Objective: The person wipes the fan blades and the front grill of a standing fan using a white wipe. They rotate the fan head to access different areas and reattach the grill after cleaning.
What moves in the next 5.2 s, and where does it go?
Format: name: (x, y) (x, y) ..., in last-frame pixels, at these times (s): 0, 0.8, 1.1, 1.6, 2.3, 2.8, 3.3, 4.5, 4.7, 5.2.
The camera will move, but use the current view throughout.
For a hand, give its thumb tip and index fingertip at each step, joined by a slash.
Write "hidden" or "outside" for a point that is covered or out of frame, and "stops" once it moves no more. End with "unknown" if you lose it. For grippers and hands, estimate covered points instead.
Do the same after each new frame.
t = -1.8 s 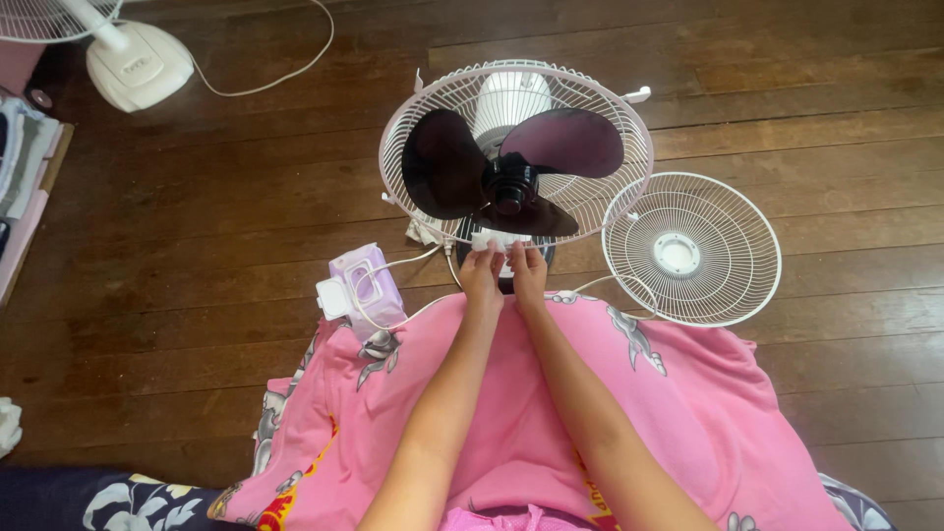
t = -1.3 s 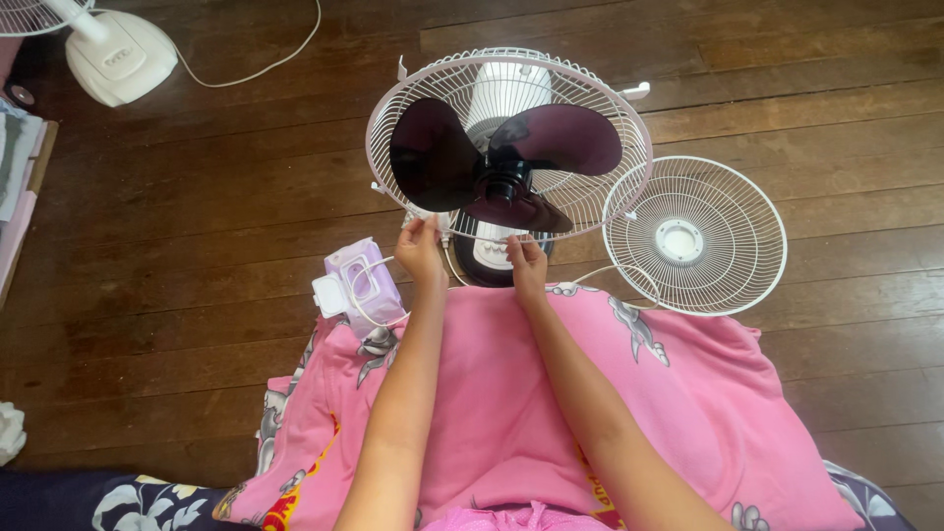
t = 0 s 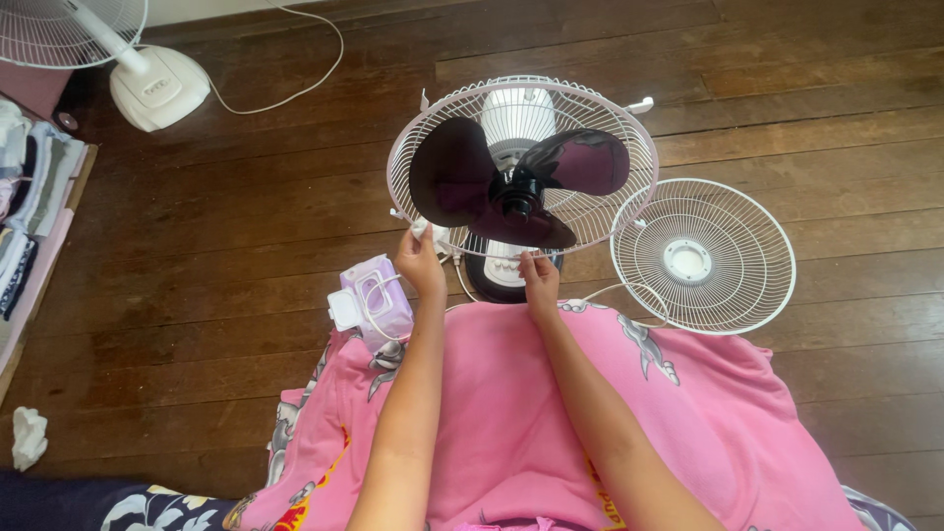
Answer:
white wipe: (428, 233) (412, 212) (425, 228) (434, 234) (504, 259) (542, 265) (493, 267) (547, 271) (553, 231) (555, 259)
left hand: (426, 226)/(422, 219) (403, 217)/(402, 209) (417, 225)/(420, 220) (439, 236)/(440, 238) (508, 266)/(509, 270) (496, 280)/(488, 257) (489, 283)/(477, 252) (487, 292)/(488, 265) stops
right hand: (524, 253)/(518, 260) (526, 255)/(521, 263) (526, 254)/(521, 262) (528, 254)/(523, 262) (529, 254)/(522, 259) (539, 258)/(543, 255) (498, 284)/(494, 280) (533, 299)/(536, 271) (538, 264)/(545, 230) (538, 285)/(539, 271)

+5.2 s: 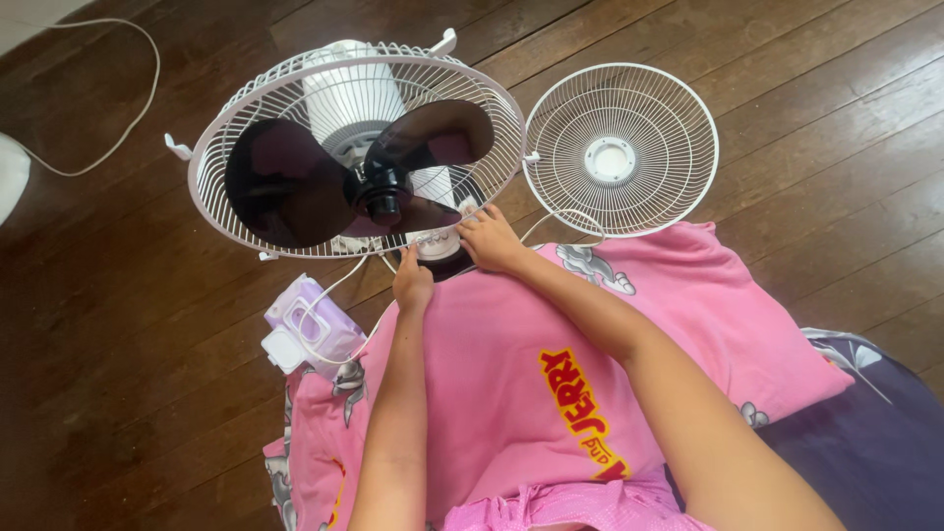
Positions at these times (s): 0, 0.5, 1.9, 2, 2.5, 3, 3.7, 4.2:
white wipe: (469, 211) (449, 186) (477, 218) (480, 213) (475, 172) (477, 220) (461, 242) (400, 242)
left hand: (420, 267)/(413, 240) (416, 269)/(410, 243) (421, 265)/(412, 238) (422, 265)/(413, 237) (423, 265)/(416, 239) (419, 259)/(404, 234) (391, 244)/(383, 235) (387, 248)/(379, 237)
right hand: (462, 244)/(459, 229) (447, 216)/(439, 184) (466, 257)/(468, 221) (468, 247)/(466, 212) (473, 194)/(462, 166) (478, 222)/(474, 223) (466, 245)/(461, 244) (419, 260)/(410, 259)

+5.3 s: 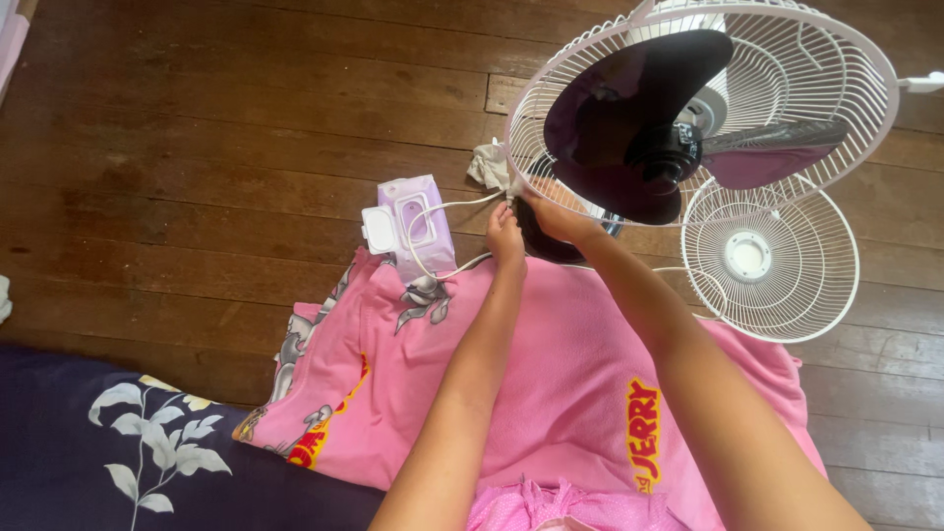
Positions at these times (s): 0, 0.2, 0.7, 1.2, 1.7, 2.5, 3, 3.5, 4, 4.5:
white wipe: (522, 186) (538, 162) (516, 190) (536, 205) (554, 184) (553, 183) (547, 175) (537, 239) (591, 255) (610, 237)
right hand: (538, 211)/(520, 192) (537, 191)/(531, 167) (524, 225)/(519, 205) (547, 241)/(537, 214) (539, 209)/(552, 181) (552, 217)/(553, 203) (545, 207)/(542, 185) (558, 266)/(540, 247) (596, 277)/(588, 244) (598, 256)/(605, 224)

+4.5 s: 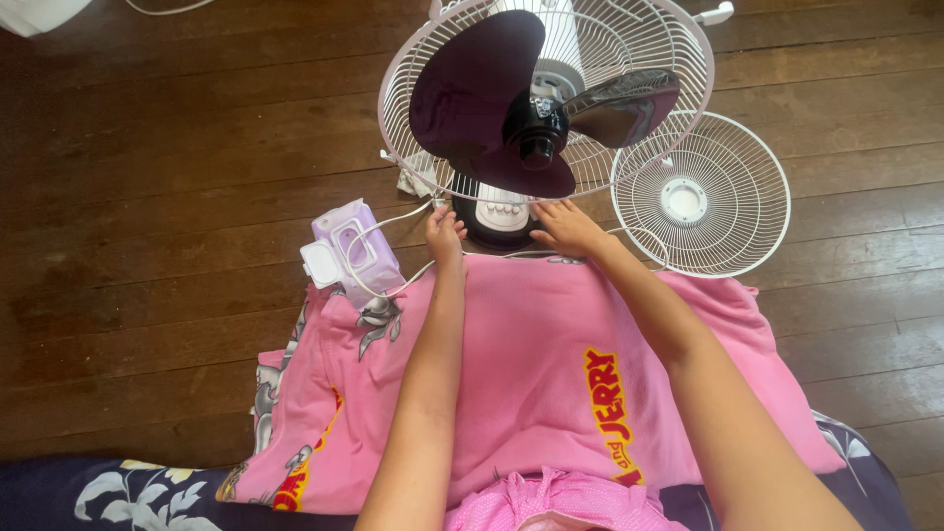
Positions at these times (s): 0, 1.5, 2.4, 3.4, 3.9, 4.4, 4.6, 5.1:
white wipe: (537, 211) hidden hidden (475, 233) (562, 224) (660, 210) (667, 244) (738, 201)
white wire front fan grill: (699, 196) (699, 196) (699, 196) (699, 196) (699, 196) (699, 196) (694, 186) (739, 187)
left hand: (450, 213)/(445, 201) (448, 214)/(445, 201) (455, 212)/(454, 199) (456, 220)/(450, 204) (555, 227)/(547, 212) (576, 234)/(580, 227) (570, 230)/(576, 222) (582, 223)/(587, 214)
right hand: (530, 232)/(530, 201) (529, 159)/(529, 134) (457, 184)/(463, 160) (482, 246)/(472, 247) (579, 231)/(568, 208) (675, 219)/(664, 204) (664, 251)/(664, 236) (744, 214)/(730, 209)

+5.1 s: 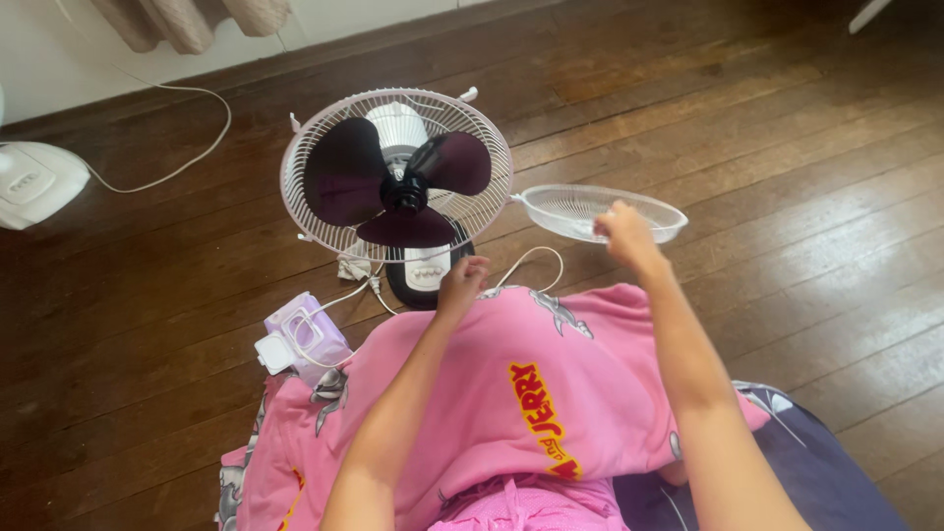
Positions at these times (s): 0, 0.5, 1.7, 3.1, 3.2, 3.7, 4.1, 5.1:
white wipe: (600, 224) (569, 199) (435, 136) (437, 137) (441, 139) (476, 144) (493, 166) (415, 186)
white wire front fan grill: (602, 214) (570, 293) (433, 270) (443, 256) (443, 258) (443, 259) (440, 260) (432, 276)
left hand: (480, 269)/(484, 261) (553, 226)/(541, 201) (398, 178)/(397, 166) (418, 153)/(428, 154) (417, 153)/(427, 154) (418, 156)/(427, 158) (416, 159)/(422, 156) (403, 178)/(409, 175)
right hand: (609, 233)/(597, 232) (568, 219)/(557, 218) (434, 141)/(418, 131) (437, 140)/(434, 132) (440, 137)/(439, 129) (471, 140)/(468, 130) (491, 158)/(490, 151) (421, 196)/(409, 177)

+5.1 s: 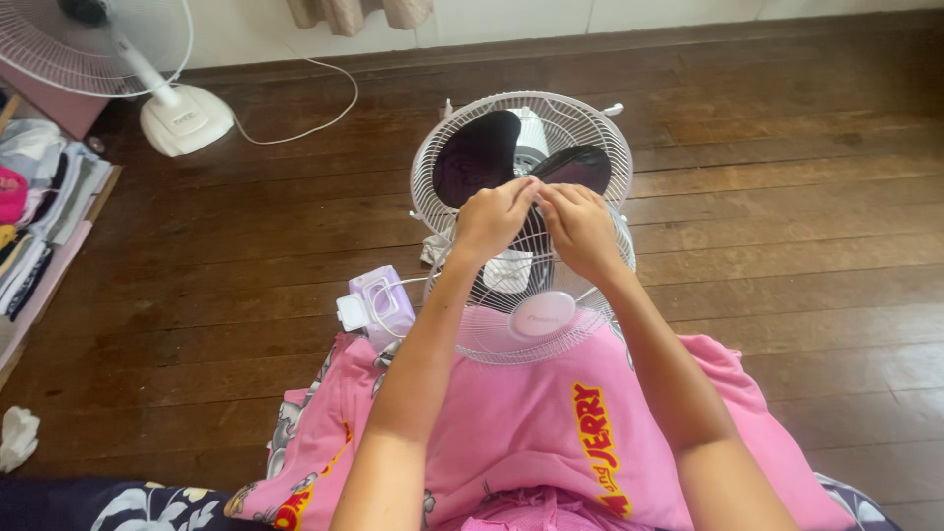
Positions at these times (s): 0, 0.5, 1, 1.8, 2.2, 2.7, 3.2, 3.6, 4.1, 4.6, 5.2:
white wipe: (540, 193) (553, 201) (560, 254) (556, 227) (560, 217) (571, 218) (556, 218) (554, 205) (580, 232) (558, 202) (556, 197)
left hand: (531, 183)/(532, 182) (538, 179)/(532, 215) (526, 170)/(521, 208) (517, 175)/(516, 207) (516, 178)/(519, 206) (504, 179)/(507, 207) (510, 189)/(507, 211) (503, 194)/(501, 211) (546, 202)/(540, 202) (563, 163)/(543, 200) (555, 166)/(536, 201)
right hand: (544, 203)/(536, 184) (569, 209)/(563, 191) (552, 285)/(544, 257) (549, 274)/(550, 240) (552, 260)/(557, 225) (590, 234)/(582, 221) (544, 268)/(535, 234) (567, 209)/(554, 187) (611, 229)/(600, 220) (567, 238)/(561, 211) (546, 249)/(558, 207)

